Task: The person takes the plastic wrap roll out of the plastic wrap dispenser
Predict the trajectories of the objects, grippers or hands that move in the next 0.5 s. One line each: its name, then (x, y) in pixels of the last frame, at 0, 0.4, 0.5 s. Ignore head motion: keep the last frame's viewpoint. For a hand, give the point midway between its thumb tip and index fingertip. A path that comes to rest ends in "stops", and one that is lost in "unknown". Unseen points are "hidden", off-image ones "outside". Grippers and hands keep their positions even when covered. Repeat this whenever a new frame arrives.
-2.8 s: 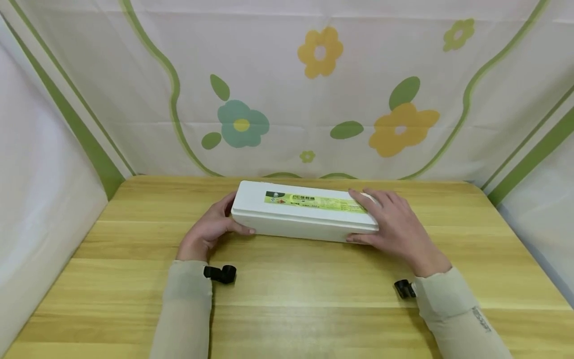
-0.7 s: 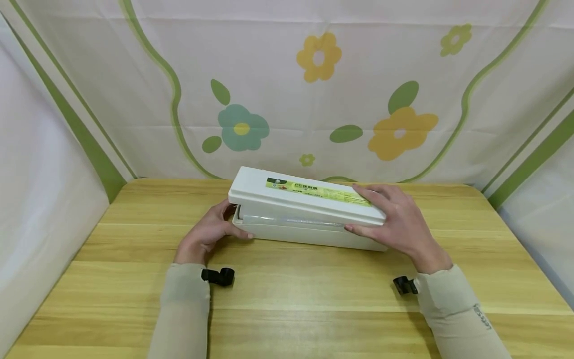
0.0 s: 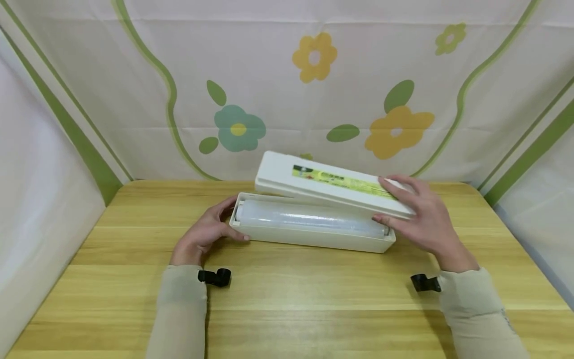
white dispenser lid with yellow-green label: (341, 182) (381, 180) (386, 183)
right hand: (382, 201) (418, 205) (423, 207)

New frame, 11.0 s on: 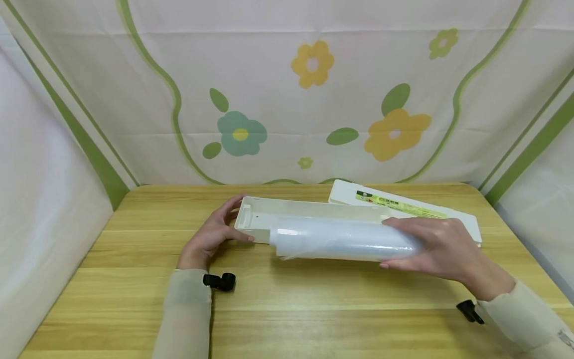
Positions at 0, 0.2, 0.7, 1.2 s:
plastic wrap roll: (354, 240) (365, 247) (375, 259) (379, 262)
right hand: (386, 249) (397, 257) (407, 267) (411, 271)

